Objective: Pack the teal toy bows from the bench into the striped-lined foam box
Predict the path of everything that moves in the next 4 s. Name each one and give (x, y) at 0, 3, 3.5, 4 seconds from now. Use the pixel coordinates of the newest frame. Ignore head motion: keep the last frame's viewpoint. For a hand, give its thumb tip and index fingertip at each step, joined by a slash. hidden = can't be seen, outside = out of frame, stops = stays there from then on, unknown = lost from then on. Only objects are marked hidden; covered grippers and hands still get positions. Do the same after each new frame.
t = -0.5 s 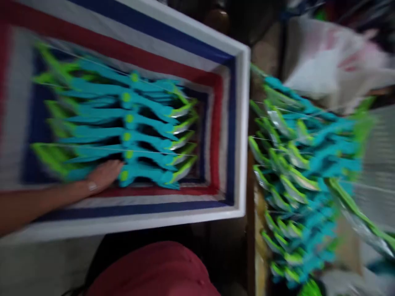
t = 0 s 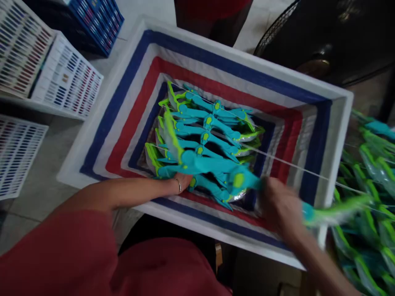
teal and green toy bow: (238, 179) (204, 145) (204, 145) hidden
left hand: (188, 174)/(191, 172) (196, 171)/(197, 155) (199, 173)/(200, 156) (203, 177)/(203, 159)

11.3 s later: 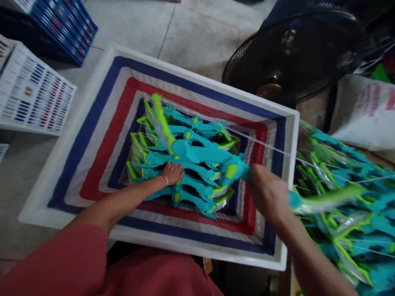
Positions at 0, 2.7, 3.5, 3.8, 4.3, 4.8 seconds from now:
teal and green toy bow: hidden outside (190, 138) (194, 136) (255, 111) (190, 118)
left hand: (183, 170)/(184, 160) (191, 156)/(191, 144) (188, 157)/(186, 148) stops
right hand: (244, 174)/(247, 174) outside (198, 144)/(198, 140) (202, 139)/(204, 135) (230, 143)/(231, 138) (188, 118)/(190, 124)

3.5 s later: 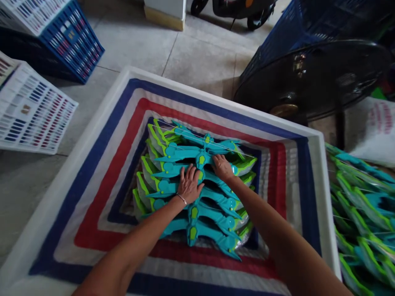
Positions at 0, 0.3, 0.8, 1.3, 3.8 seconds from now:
teal and green toy bow: (202, 160) (208, 158) (325, 150) (207, 141) hidden
right hand: (212, 165)/(211, 161) (217, 162)/(219, 156) (291, 189)/(283, 177) (205, 141)/(207, 147) (248, 183)/(253, 179)

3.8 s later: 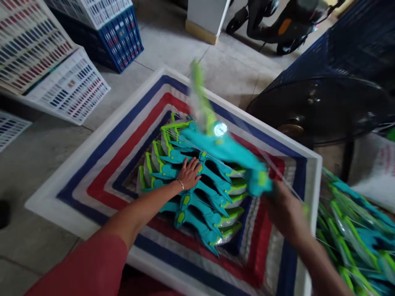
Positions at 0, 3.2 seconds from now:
teal and green toy bow: (259, 178) (206, 155)
left hand: (201, 176)/(202, 164) (176, 145)/(174, 140)
right hand: (241, 182)/(246, 181) (224, 246)/(226, 245)

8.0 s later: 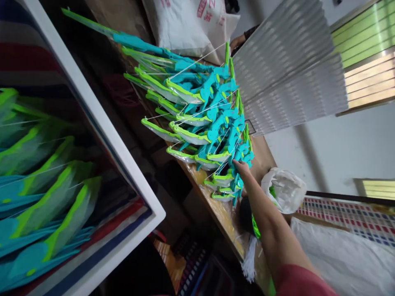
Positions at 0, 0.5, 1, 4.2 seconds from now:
teal and green toy bow: (239, 154) (174, 171) outside hidden

